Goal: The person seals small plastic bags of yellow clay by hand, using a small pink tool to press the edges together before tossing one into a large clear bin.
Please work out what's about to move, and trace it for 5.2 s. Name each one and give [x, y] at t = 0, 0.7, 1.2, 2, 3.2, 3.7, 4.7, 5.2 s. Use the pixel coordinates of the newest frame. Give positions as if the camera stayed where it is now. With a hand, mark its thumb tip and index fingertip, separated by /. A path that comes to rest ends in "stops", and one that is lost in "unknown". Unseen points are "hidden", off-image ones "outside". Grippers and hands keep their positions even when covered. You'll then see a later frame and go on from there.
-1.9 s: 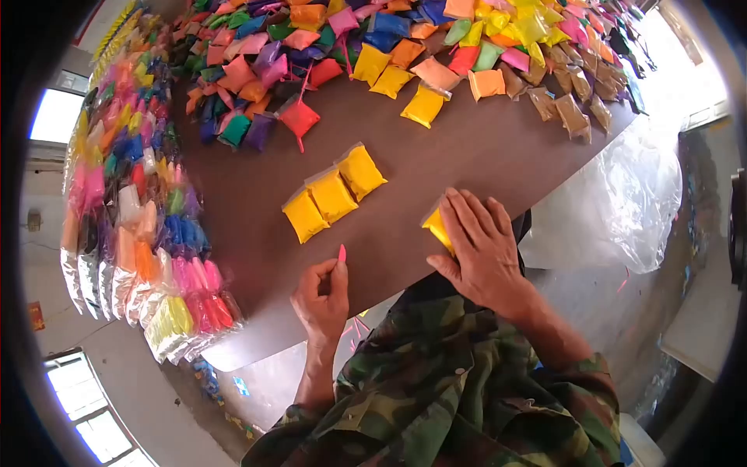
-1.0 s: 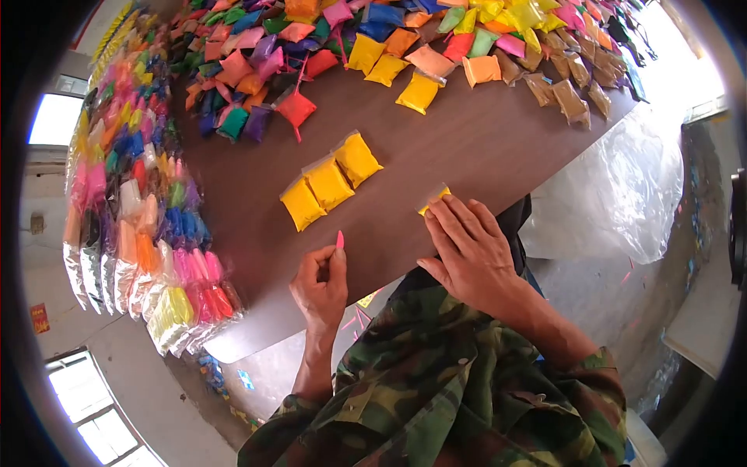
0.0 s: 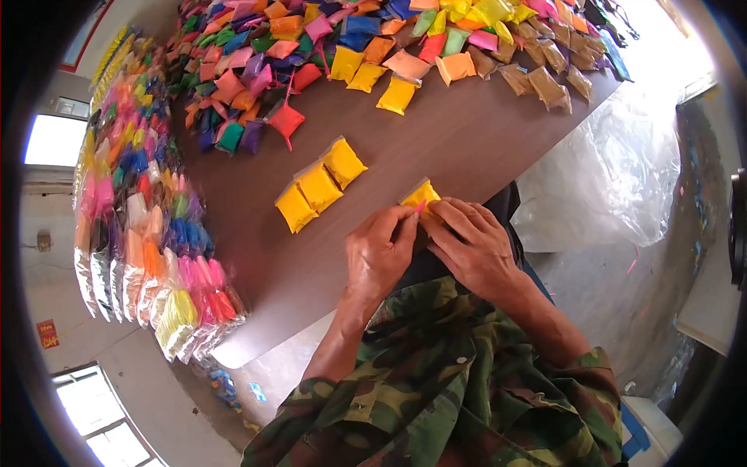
small pink plastic tool: [418, 210] [435, 171] [416, 177] [411, 187] [408, 219] [395, 218] [372, 233] [367, 237]
left hand: [412, 215]/[408, 209] [422, 169]/[420, 166] [410, 178]/[404, 175] [404, 195]/[398, 196] [403, 225]/[397, 225] [392, 227]/[386, 231] [368, 243]/[362, 243] [365, 245]/[358, 245]
right hand: [437, 245]/[429, 218] [433, 249]/[431, 215] [434, 243]/[432, 214] [433, 247]/[436, 221] [430, 224]/[437, 208] [435, 220]/[439, 211] [427, 235]/[429, 209] [419, 248]/[422, 213]

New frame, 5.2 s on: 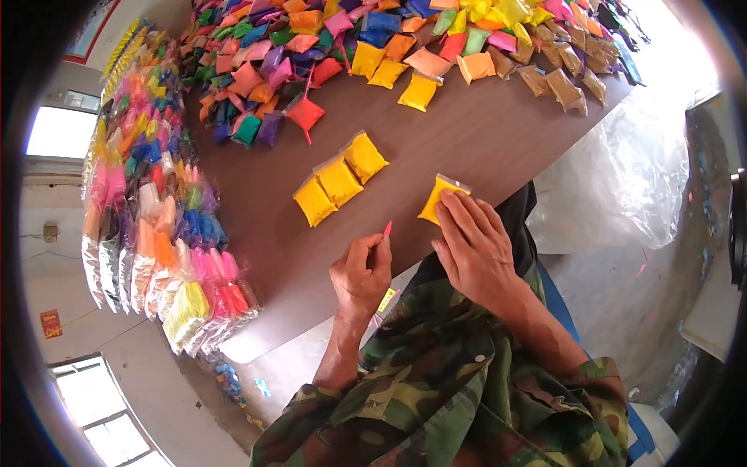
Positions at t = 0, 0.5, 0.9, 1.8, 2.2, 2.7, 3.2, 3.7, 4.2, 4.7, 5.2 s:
small pink plastic tool: [388, 231] [354, 243] stops
small bag of yellow clay: [444, 201] [445, 197] [396, 161] [359, 155] stops
small bag of yellow clay: [419, 91] [419, 91] [419, 91] [419, 91] [419, 91] [424, 111] [444, 181] [464, 188] [456, 185] [452, 184] [451, 181]
left hand: [385, 240]/[378, 240] [352, 253]/[347, 255] [347, 248]/[342, 251] stops
right hand: [439, 243]/[444, 208] [454, 229]/[446, 206] [416, 180]/[405, 161] [383, 177]/[361, 158] [404, 152]/[389, 124] [425, 115]/[430, 102] [453, 183]/[462, 155] [467, 206]/[465, 180] [458, 200]/[457, 179] [450, 226]/[456, 181] [451, 221]/[455, 176]

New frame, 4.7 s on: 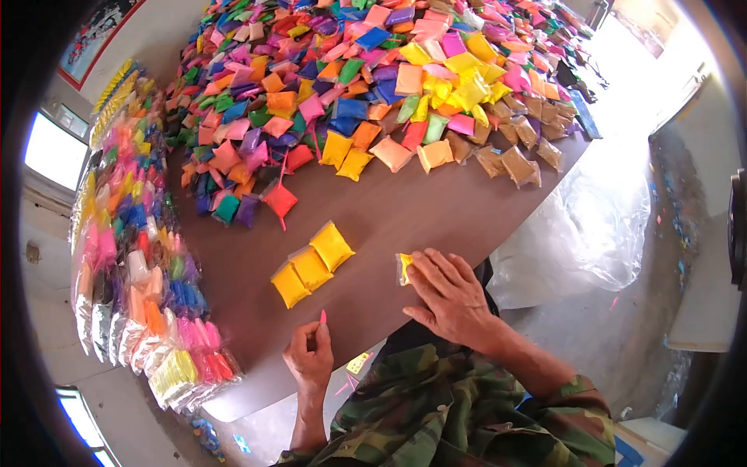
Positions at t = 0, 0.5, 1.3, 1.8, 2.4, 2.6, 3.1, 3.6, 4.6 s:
small pink plastic tool: [323, 319] [324, 318] [324, 317] [324, 317] [323, 318] [323, 318] [376, 292] [397, 278] [418, 275]
small bag of yellow clay: [412, 270] [413, 269] [413, 254] [409, 258] [402, 287] [403, 283] [402, 290] [406, 291] [416, 300]
left hand: [322, 326]/[319, 328] [322, 325]/[318, 327] [323, 324]/[319, 325] [323, 325]/[318, 326] [324, 326]/[319, 325] [323, 325]/[318, 327] [370, 299]/[365, 296] [389, 282]/[386, 282] [410, 272]/[407, 272]
right hand: [411, 308]/[414, 270] [411, 304]/[413, 266] [415, 290]/[416, 255] [414, 288]/[412, 257] [406, 319]/[407, 286] [405, 319]/[402, 284] [408, 317]/[401, 293] [406, 325]/[406, 298] [408, 322]/[412, 299]

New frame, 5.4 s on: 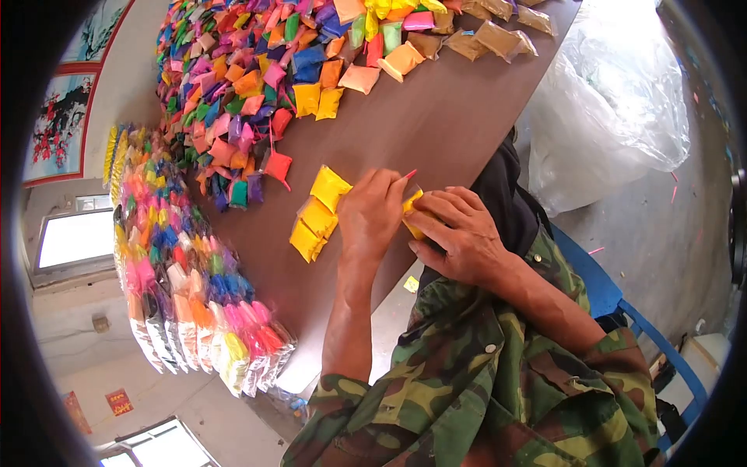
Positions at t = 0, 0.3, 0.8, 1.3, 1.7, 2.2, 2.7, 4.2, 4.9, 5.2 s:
small pink plastic tool: [409, 176] [390, 206] [394, 202] [398, 198] [419, 191] [400, 199] [386, 202] [375, 218] [392, 233] [369, 226]
small bag of yellow clay: [414, 212] [410, 212] [411, 212] [411, 213] [416, 213] [411, 214] [409, 215] [400, 214] stops
left hand: [399, 182]/[395, 183] [384, 212]/[380, 214] [389, 209]/[385, 210] [392, 205]/[388, 206] [413, 191]/[406, 194] [396, 207]/[391, 209] [385, 206]/[379, 207] [379, 225]/[373, 231] [392, 234]/[387, 241] [374, 231]/[370, 238]
right hand: [420, 244]/[414, 219] [418, 243]/[412, 218] [420, 236]/[414, 218] [424, 233]/[418, 218] [423, 231]/[420, 219] [421, 231]/[418, 221] [419, 236]/[414, 222] [412, 223]/[415, 215] [413, 215]/[415, 213] [415, 212]/[418, 211]

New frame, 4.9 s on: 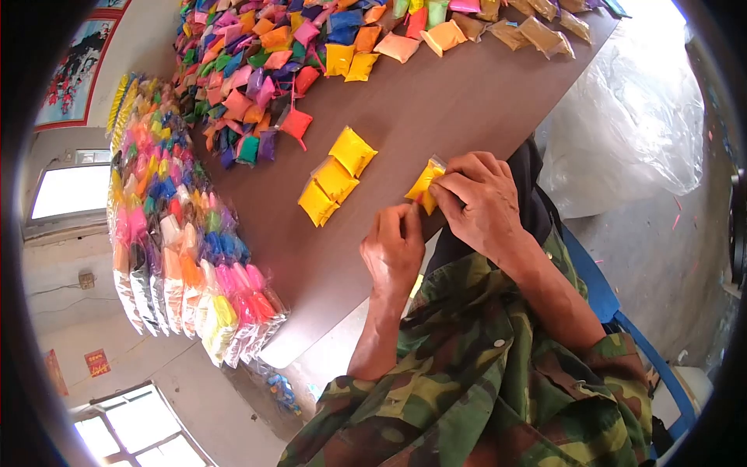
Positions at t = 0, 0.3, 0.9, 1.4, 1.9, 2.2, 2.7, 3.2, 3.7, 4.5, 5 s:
small pink plastic tool: [417, 202] [393, 192] [409, 194] [412, 188] [409, 176] [407, 184] [406, 197] [373, 227] [370, 239] stops
small bag of yellow clay: [426, 184] [425, 184] [425, 183] [426, 184] [425, 184] [424, 184] [424, 184] [415, 188] [454, 196] [493, 193] [503, 189]
left hand: [413, 206]/[407, 213] [396, 199]/[390, 206] [406, 200]/[398, 208] [404, 192]/[399, 194] [401, 180]/[396, 180] [403, 192]/[396, 192] [398, 203]/[392, 204] [380, 217]/[366, 205] [457, 206]/[448, 201] [497, 215]/[481, 213] [508, 210]/[492, 207]
right hand: [440, 188]/[444, 185] [443, 185]/[446, 184] [441, 188]/[444, 185] [440, 190]/[440, 183] [439, 187]/[440, 181] [438, 187]/[438, 182] [441, 185]/[441, 169] [431, 210]/[431, 170] [471, 201]/[455, 188] [506, 207]/[488, 194] [520, 198]/[498, 192]

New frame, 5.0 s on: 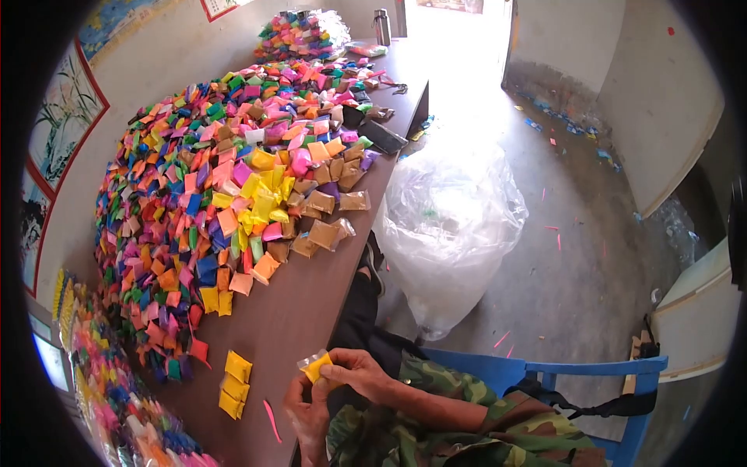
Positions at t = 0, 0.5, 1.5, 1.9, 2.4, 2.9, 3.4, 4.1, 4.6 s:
small bag of yellow clay: [315, 367] [307, 368] [305, 383] [309, 382] [311, 384] [303, 385] [305, 384] [306, 393] [281, 406]
left hand: [322, 378]/[317, 378] [311, 381]/[311, 386] [304, 388]/[304, 387] [313, 390]/[309, 385] [315, 393]/[313, 388] [307, 391]/[307, 385] [306, 394]/[303, 389] [308, 403]/[307, 398] [282, 415]/[280, 410]
right hand: [325, 368]/[315, 369] [315, 373]/[308, 371] [308, 382]/[305, 380] [311, 379]/[308, 377] [315, 379]/[309, 378] [310, 383]/[305, 378] [308, 386]/[305, 382] [302, 389]/[298, 386] [282, 403]/[283, 399]

